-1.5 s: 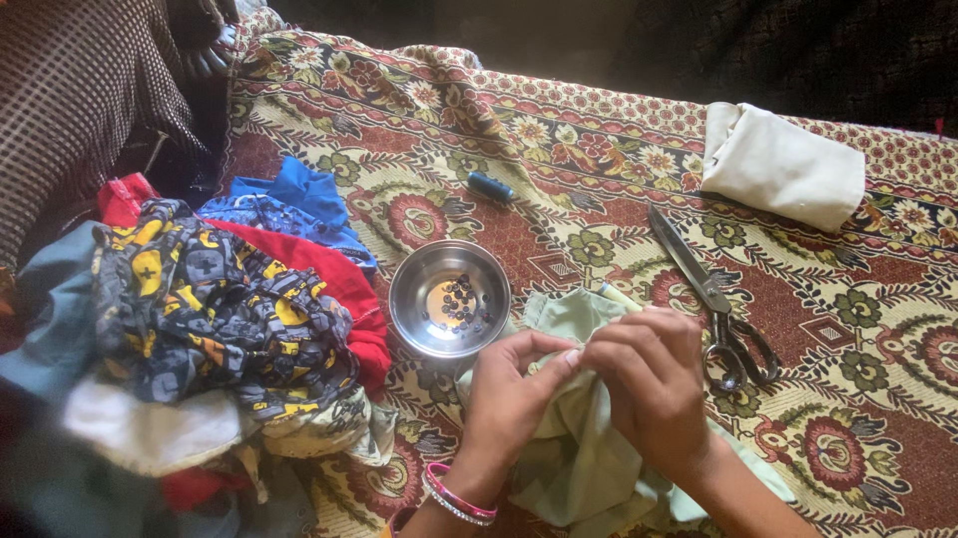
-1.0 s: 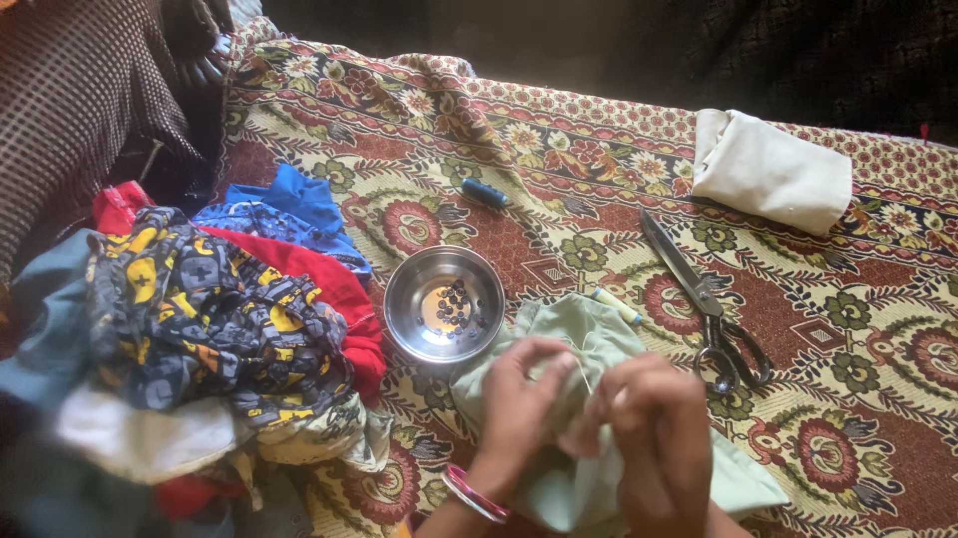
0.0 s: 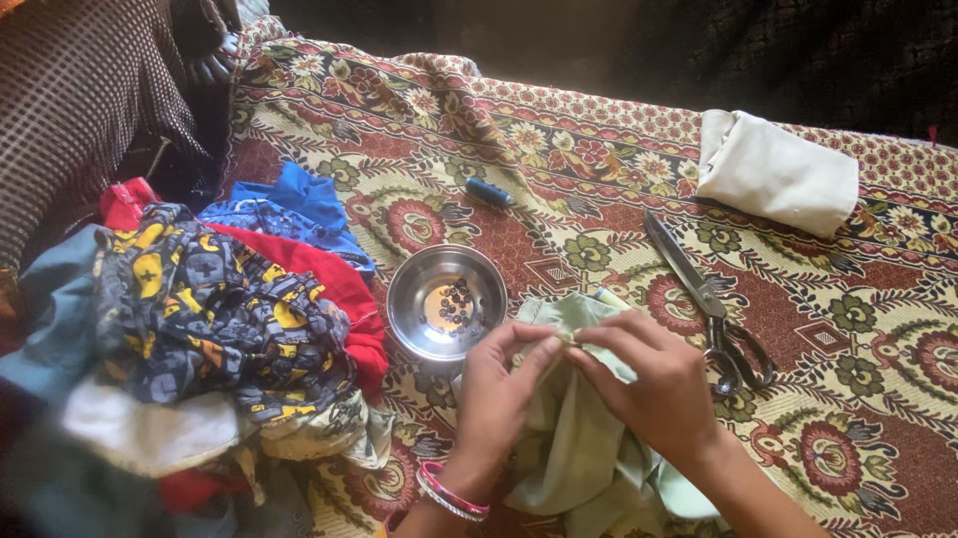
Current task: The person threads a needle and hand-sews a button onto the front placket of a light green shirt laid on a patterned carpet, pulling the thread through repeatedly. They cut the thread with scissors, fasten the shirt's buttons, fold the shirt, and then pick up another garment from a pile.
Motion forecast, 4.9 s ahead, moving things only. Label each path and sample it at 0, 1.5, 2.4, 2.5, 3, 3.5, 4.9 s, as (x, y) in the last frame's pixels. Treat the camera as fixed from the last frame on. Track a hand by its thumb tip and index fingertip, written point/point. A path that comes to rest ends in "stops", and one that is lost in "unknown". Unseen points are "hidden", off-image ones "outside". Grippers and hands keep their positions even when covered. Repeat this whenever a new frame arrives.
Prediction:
light green shirt: (584, 418) (591, 422) (589, 429) (590, 429) (602, 429) (605, 429) (612, 443)
needle with pale thread: (569, 342) (588, 360) (588, 354) (589, 354) (591, 363) (588, 345) (616, 409)
left hand: (554, 343)/(556, 335) (570, 356)/(582, 346) (582, 360)/(585, 338) (583, 361)/(585, 338) (578, 367)/(586, 341) (580, 372)/(581, 337) (601, 407)/(583, 376)
right hand: (583, 356)/(588, 334) (599, 369)/(600, 364) (603, 367)/(601, 350) (605, 368)/(601, 350) (592, 370)/(595, 352) (606, 355)/(606, 343) (649, 393)/(627, 393)

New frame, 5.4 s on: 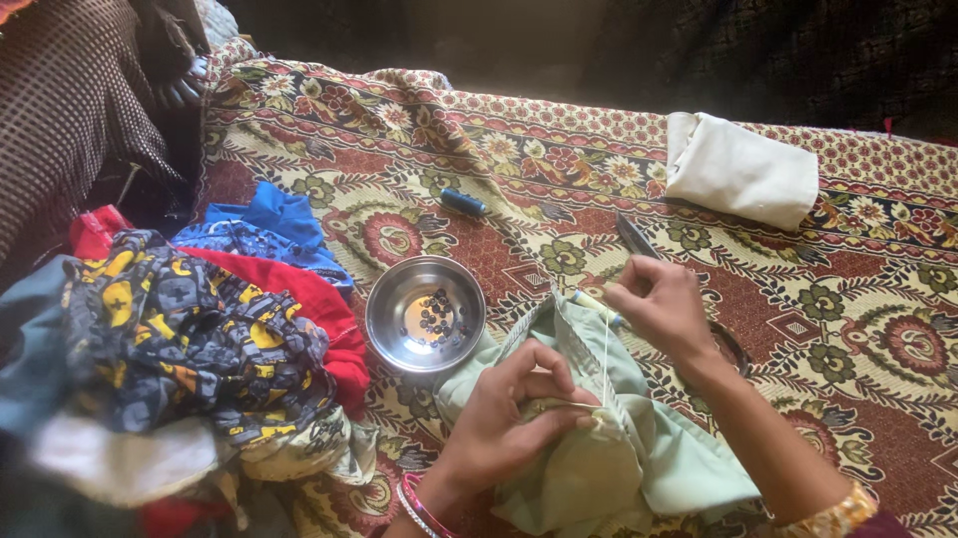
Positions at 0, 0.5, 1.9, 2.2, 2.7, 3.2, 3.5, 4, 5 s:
light green shirt: (606, 436) (606, 438) (604, 435) (591, 432) (578, 415) (586, 427) (578, 443) (593, 432) (594, 437)
needle with pale thread: (606, 321) (594, 311) hidden (594, 345) (577, 349) (559, 353) (548, 356) (556, 355) (572, 354)
left hand: (579, 416)/(560, 384) (578, 419)/(556, 394) (538, 426)/(569, 416) (503, 394)/(516, 386) (481, 328)/(530, 318) (475, 345)/(538, 313) (495, 351)/(540, 329) (549, 355)/(555, 334) (563, 371)/(571, 367)
right hand: (611, 291)/(620, 298) (586, 285)/(596, 286) (576, 340)/(555, 351) (608, 366)/(611, 354) (632, 506)/(613, 478) (591, 333)/(599, 329) (558, 385)/(566, 384) (649, 317)/(631, 289) (620, 360)/(586, 343)

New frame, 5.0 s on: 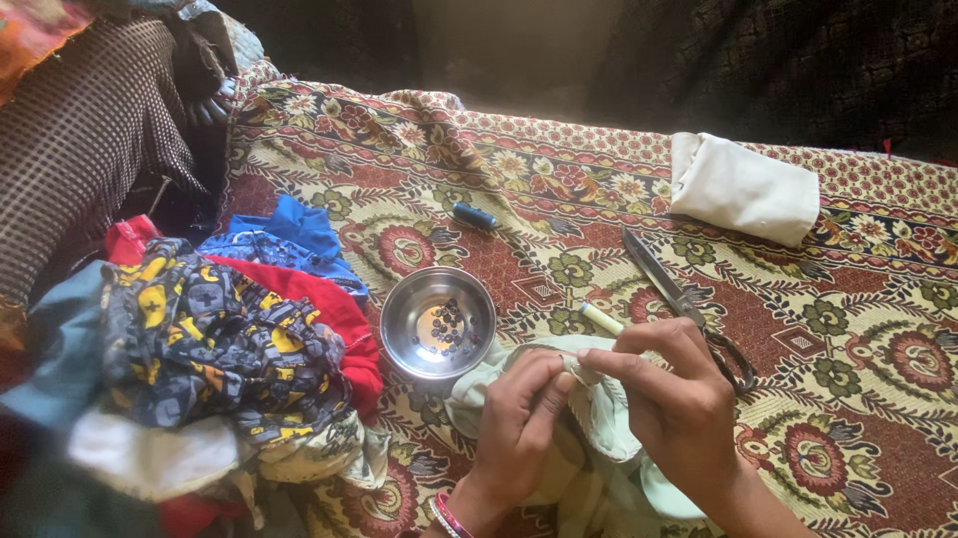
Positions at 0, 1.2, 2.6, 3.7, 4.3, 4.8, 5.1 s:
needle with pale thread: (578, 360) (574, 381) hidden hidden (558, 364) (643, 341) (720, 310)
left hand: (570, 377)/(577, 374) (568, 385)/(573, 380) (522, 352)/(518, 338) (531, 351)/(535, 339) (549, 363)/(550, 351) (551, 367)/(553, 354) (533, 358)/(533, 345)
right hand: (624, 367)/(591, 349) (584, 380)/(569, 363) (665, 335)/(673, 330) (610, 382)/(596, 361) (578, 368)/(579, 349) (675, 329)/(668, 321) (772, 283)/(770, 277)

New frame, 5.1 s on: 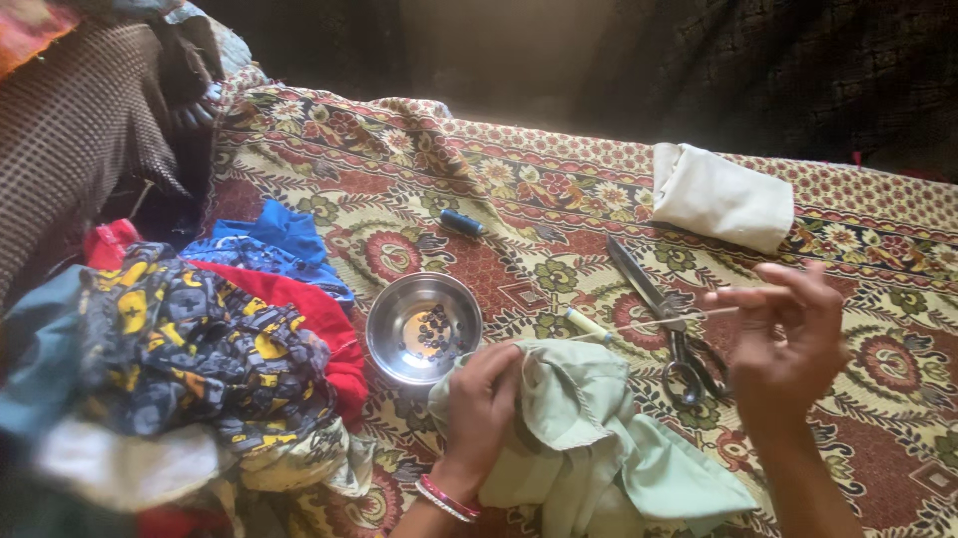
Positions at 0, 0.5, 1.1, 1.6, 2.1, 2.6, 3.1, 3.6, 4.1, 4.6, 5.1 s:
light green shirt: (587, 433) (584, 443) (590, 436) (585, 436) (588, 437) (567, 453) (583, 441) (587, 438) (583, 442) stops
needle with pale thread: (704, 312) (538, 368) hidden hidden (616, 355) (557, 386) (583, 396) (572, 384) (559, 369) stops
left hand: (522, 362)/(521, 348) (525, 363)/(526, 350) (537, 369)/(537, 357) (541, 372)/(541, 359) (544, 372)/(547, 358) (542, 376)/(547, 366) (531, 365)/(534, 354) (551, 375)/(552, 367) (555, 376)/(552, 374) stops
right hand: (753, 286)/(751, 279) (552, 385)/(559, 357) (668, 331)/(657, 302) (588, 362)/(584, 347) (625, 362)/(622, 355) (599, 402)/(597, 413) (602, 375)/(592, 385) (608, 355)/(612, 326) (591, 368)/(571, 352) (583, 367)/(567, 351) (590, 361)/(568, 350)

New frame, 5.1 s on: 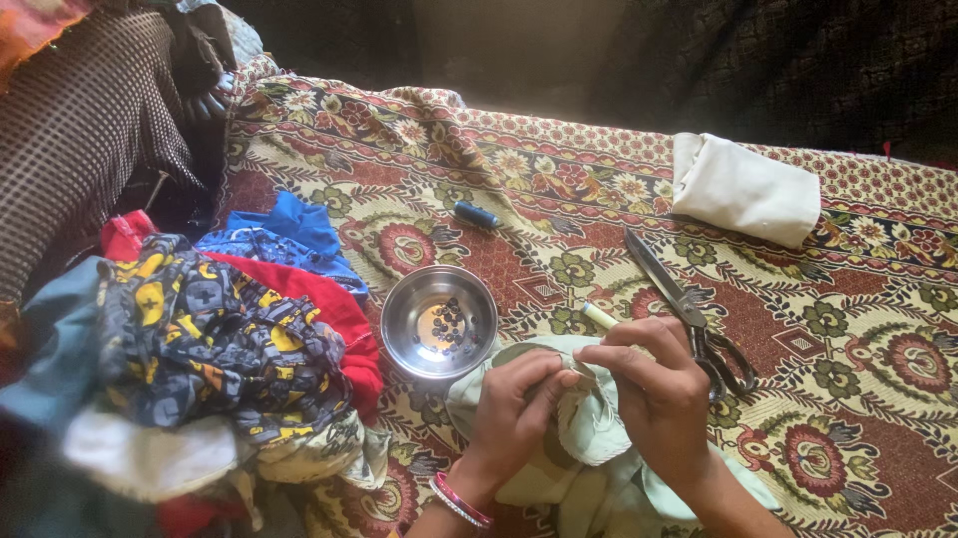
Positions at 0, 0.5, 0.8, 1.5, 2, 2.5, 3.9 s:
needle with pale thread: (578, 368) (579, 371) (572, 372) (539, 434) (536, 383) (586, 503) (652, 292)
left hand: (572, 377)/(568, 372) (574, 382)/(571, 376) (564, 377)/(566, 367) (533, 350)/(535, 343) (534, 352)/(534, 344) (524, 338)/(520, 327) (537, 355)/(535, 342)
right hand: (607, 357)/(585, 346) (598, 370)/(585, 358) (589, 376)/(575, 360) (541, 507)/(542, 515) (544, 386)/(557, 370) outside (693, 289)/(683, 301)

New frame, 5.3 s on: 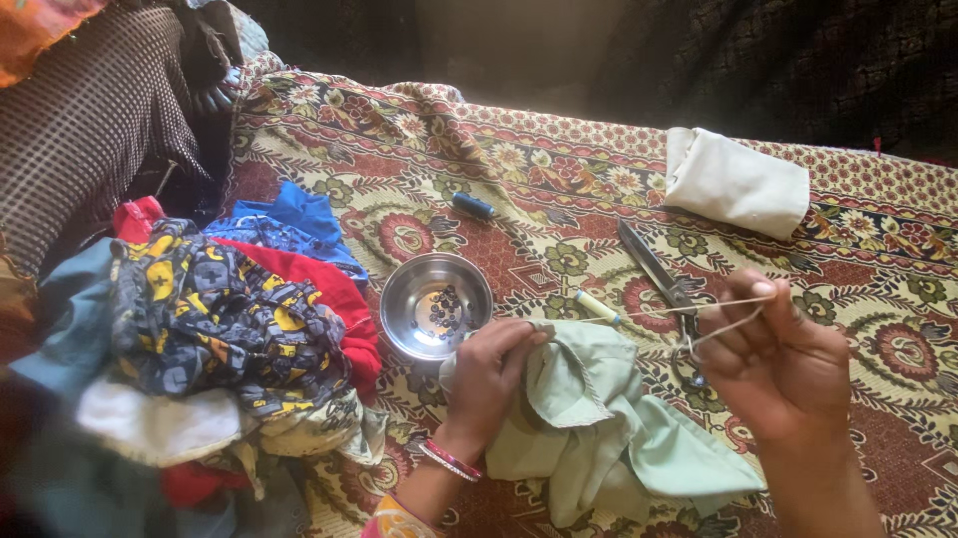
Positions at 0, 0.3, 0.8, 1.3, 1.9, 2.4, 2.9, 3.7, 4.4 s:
light green shirt: (594, 418) (568, 416) (596, 408) (603, 414) (601, 411) (593, 412) (587, 411) stops
large black-handled scissors: (681, 303) (681, 303) (681, 303) (678, 302) (695, 355) (642, 429) (647, 432) (653, 423) (637, 428)
needle with pale thread: (741, 303) (595, 431) (540, 423) (593, 457) stops
left hand: (537, 338)/(537, 329) (523, 332)/(523, 324) (499, 318)/(507, 306) (529, 327)/(533, 321) (532, 328)/(541, 328) (520, 320)/(527, 330) (529, 324)/(530, 320) (532, 331)/(529, 327) (527, 326)/(528, 319)
right hand: (787, 279)/(765, 295) (612, 389)/(613, 391) (553, 452)/(558, 475) (696, 348)/(696, 348) (709, 376)/(705, 401) (707, 466)/(668, 456) (714, 467)/(677, 464) (726, 459)/(689, 442) (689, 471)/(680, 491)

